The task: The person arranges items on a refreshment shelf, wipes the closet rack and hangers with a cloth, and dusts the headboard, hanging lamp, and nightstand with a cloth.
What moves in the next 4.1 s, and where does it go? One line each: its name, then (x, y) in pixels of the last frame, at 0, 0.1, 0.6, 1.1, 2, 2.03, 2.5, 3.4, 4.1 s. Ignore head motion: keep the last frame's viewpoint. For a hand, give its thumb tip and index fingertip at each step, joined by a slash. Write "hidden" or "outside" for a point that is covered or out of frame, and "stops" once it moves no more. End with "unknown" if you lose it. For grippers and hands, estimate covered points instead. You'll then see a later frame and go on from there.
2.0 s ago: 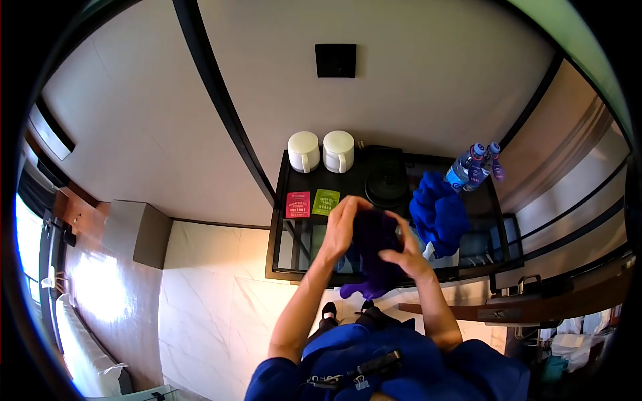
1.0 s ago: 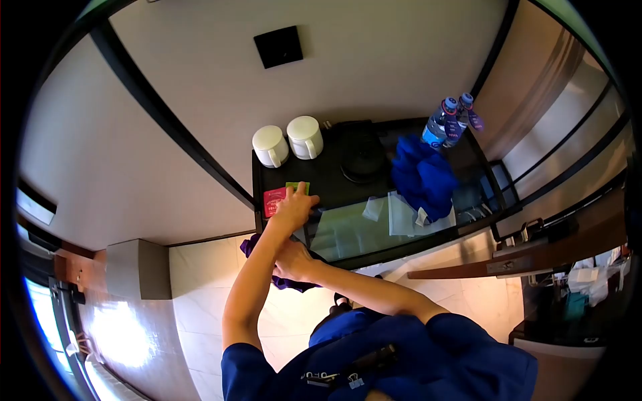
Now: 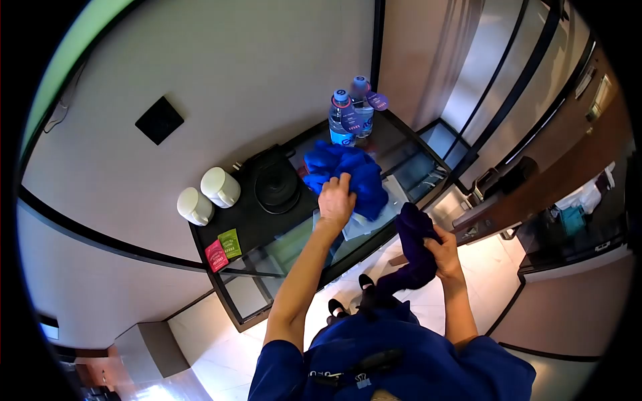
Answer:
purple cloth: (414, 246) (407, 251) (377, 204) (387, 194) (379, 287) (375, 289) (397, 227) (347, 177) (308, 219)
blue towel: (347, 176) (347, 177) (302, 265) (321, 242) (336, 204) stops
small white packet: (321, 221) (321, 221) (321, 221) (321, 221) (321, 221) (321, 221) (321, 221) (321, 221) (313, 284)
left hand: (353, 195)/(347, 172) (330, 180)/(328, 166) (264, 263)/(270, 245) (348, 224)/(337, 207) (383, 302)/(383, 295) (382, 302)/(383, 299) (308, 256)/(298, 248) (328, 183)/(321, 174) (317, 291)/(316, 278)
right hand: (424, 241)/(417, 228) (416, 238)/(408, 226) (371, 186)/(368, 169) (390, 168)/(386, 154) (389, 296)/(387, 277) (386, 300)/(382, 283) (402, 214)/(403, 200) (344, 151)/(343, 143) (270, 223)/(264, 216)

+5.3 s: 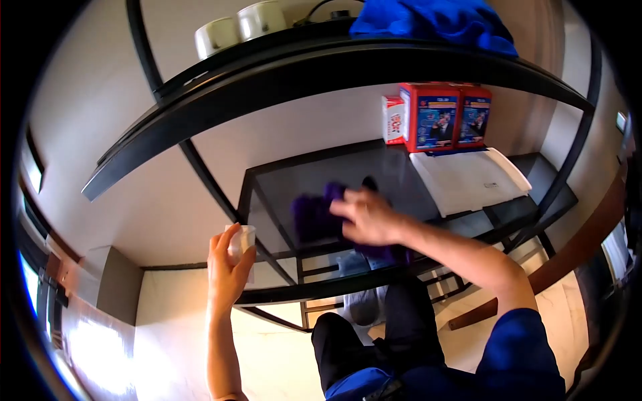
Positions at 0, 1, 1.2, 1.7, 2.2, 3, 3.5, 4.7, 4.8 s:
purple cloth: (331, 219) (404, 248) (404, 248) (404, 248) (409, 240) (475, 164) (474, 153) (505, 195) (505, 195)
small white packet: (241, 243) hidden hidden (281, 238) (281, 238) (281, 238) (281, 238) (392, 197) (407, 181)
red box with blue label: (432, 118) (400, 137) (372, 132) (372, 131) (372, 131) (372, 131) (368, 128) (363, 124) (363, 124)
red box with blue label: (473, 118) (451, 134) (424, 125) (420, 121) stops
small white and red carton: (393, 119) (364, 141) (330, 137) (323, 134) stops
white laundry bag with blue trim: (467, 180) (467, 180) (467, 180) (489, 172) (364, 110) (400, 241) stops
left hand: (251, 250)/(239, 228) (380, 117)/(353, 102) (346, 127)/(317, 103) (444, 200)/(465, 159) (281, 183)/(286, 164) (375, 182)/(389, 165) (394, 156)/(408, 135) (387, 230)/(394, 174) (374, 234)/(383, 180)
right hand: (345, 226)/(336, 215) (458, 122)/(457, 111) (452, 139)/(450, 114) (476, 179)/(473, 175) (426, 251)/(414, 227) (449, 146)/(443, 132) (473, 144)/(472, 133) (397, 198)/(394, 169) (421, 183)/(423, 158)

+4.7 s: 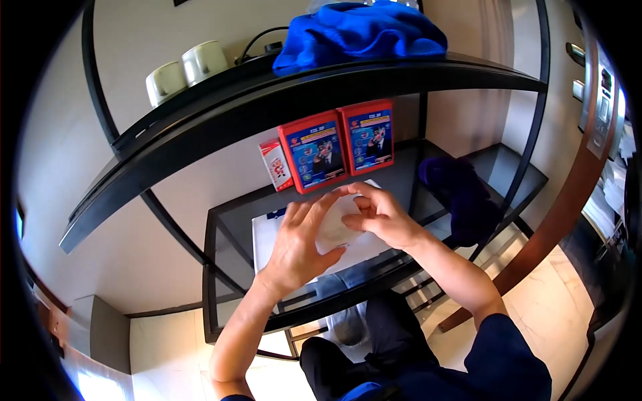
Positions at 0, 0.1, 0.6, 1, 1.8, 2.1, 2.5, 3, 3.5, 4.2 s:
purple cloth: (461, 197) (461, 197) (461, 197) (461, 197) (429, 303) (384, 270) (355, 302) (333, 289) (304, 230) (321, 301)
small white packet: (339, 221) (353, 203) (418, 196) (410, 201) (410, 201) hidden hidden hidden hidden hidden
white laundry bag with blue trim: (311, 239) (311, 239) (344, 223) (342, 224) (318, 241) stops
wrapped pair of slippers: hidden hidden hidden hidden (322, 292) (327, 304) (323, 316) (334, 327) (279, 324) (248, 294)
wrapped pair of slippers: hidden hidden hidden hidden (354, 288) (354, 288) (354, 288) (323, 329) (269, 340) (249, 326)
left hand: (340, 253)/(337, 199) (328, 259)/(326, 206) (316, 281)/(314, 257) (317, 279)/(312, 255) (362, 340)/(369, 331) (326, 306)/(315, 300) (328, 321)/(330, 316) (342, 325)/(339, 321) (300, 344)/(290, 345) (260, 329)/(257, 329)
right hand: (346, 220)/(339, 193) (369, 202)/(367, 177) (425, 197)/(435, 183) (418, 201)/(429, 187) (425, 288)/(426, 280) (395, 273)/(396, 268) (364, 311)/(353, 302) (338, 269)/(326, 263) (309, 226)/(306, 211) (292, 285)/(285, 278)

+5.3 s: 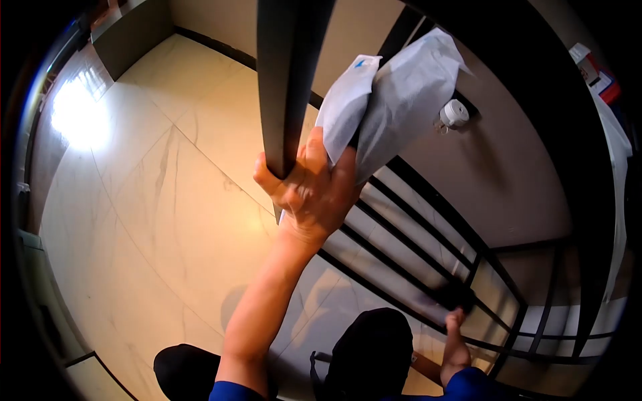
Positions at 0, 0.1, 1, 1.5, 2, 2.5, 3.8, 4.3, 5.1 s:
purple cloth: (451, 297) (459, 316) (439, 323) (447, 328) (447, 328) (440, 320) hidden hidden hidden
wrapped pair of slippers: (409, 100) (404, 99) (412, 270) (365, 268) (364, 261) (384, 261) hidden hidden hidden
wrapped pair of slippers: (344, 105) (347, 104) (433, 235) (410, 298) (406, 285) (419, 290) stops
left hand: (339, 165)/(343, 155) (349, 165)/(346, 151) (426, 247)/(413, 226) (366, 233)/(369, 225) (375, 254)/(368, 229) (425, 262)/(425, 257) unknown
right hand: (445, 299)/(443, 292) (436, 296)/(441, 290) (427, 321)/(440, 313) (425, 276)/(421, 272) (412, 261)/(426, 255) (439, 315)/(439, 311) unknown

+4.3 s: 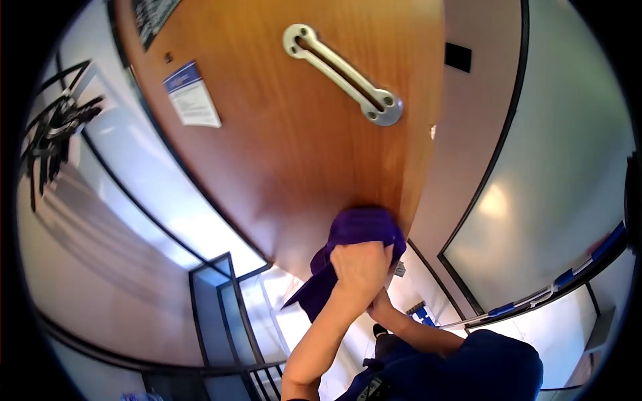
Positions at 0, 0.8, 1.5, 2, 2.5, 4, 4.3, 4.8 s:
purple cloth: (351, 246) (267, 241) (263, 204) (244, 236) (207, 278) (53, 228) (49, 235) (66, 243)
wooden door: (301, 140) (264, 72) (241, 106) (62, 155) stops
left hand: (386, 236)/(377, 229) (251, 223)/(257, 214) (249, 226)/(240, 209) (228, 256)/(225, 250) (214, 283)/(213, 279) unknown
right hand: (363, 277)/(362, 282) (364, 158)/(361, 163) (360, 154)/(359, 158) (272, 213)/(266, 209) (193, 265)/(191, 273) (53, 227)/(46, 214) (49, 235)/(42, 221) (68, 244)/(60, 233)

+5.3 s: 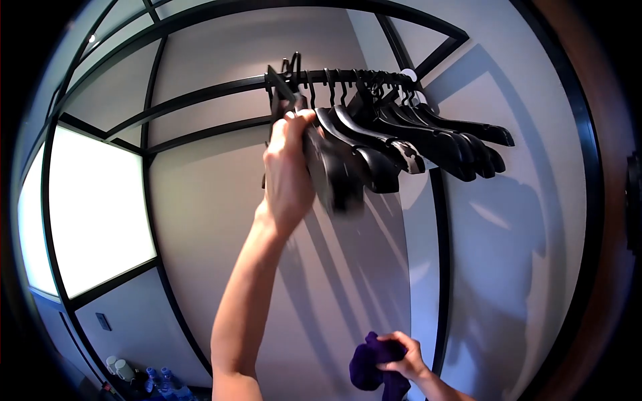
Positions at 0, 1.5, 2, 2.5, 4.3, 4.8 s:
black coat hanger: (319, 155) (290, 151) (290, 151) hidden hidden hidden

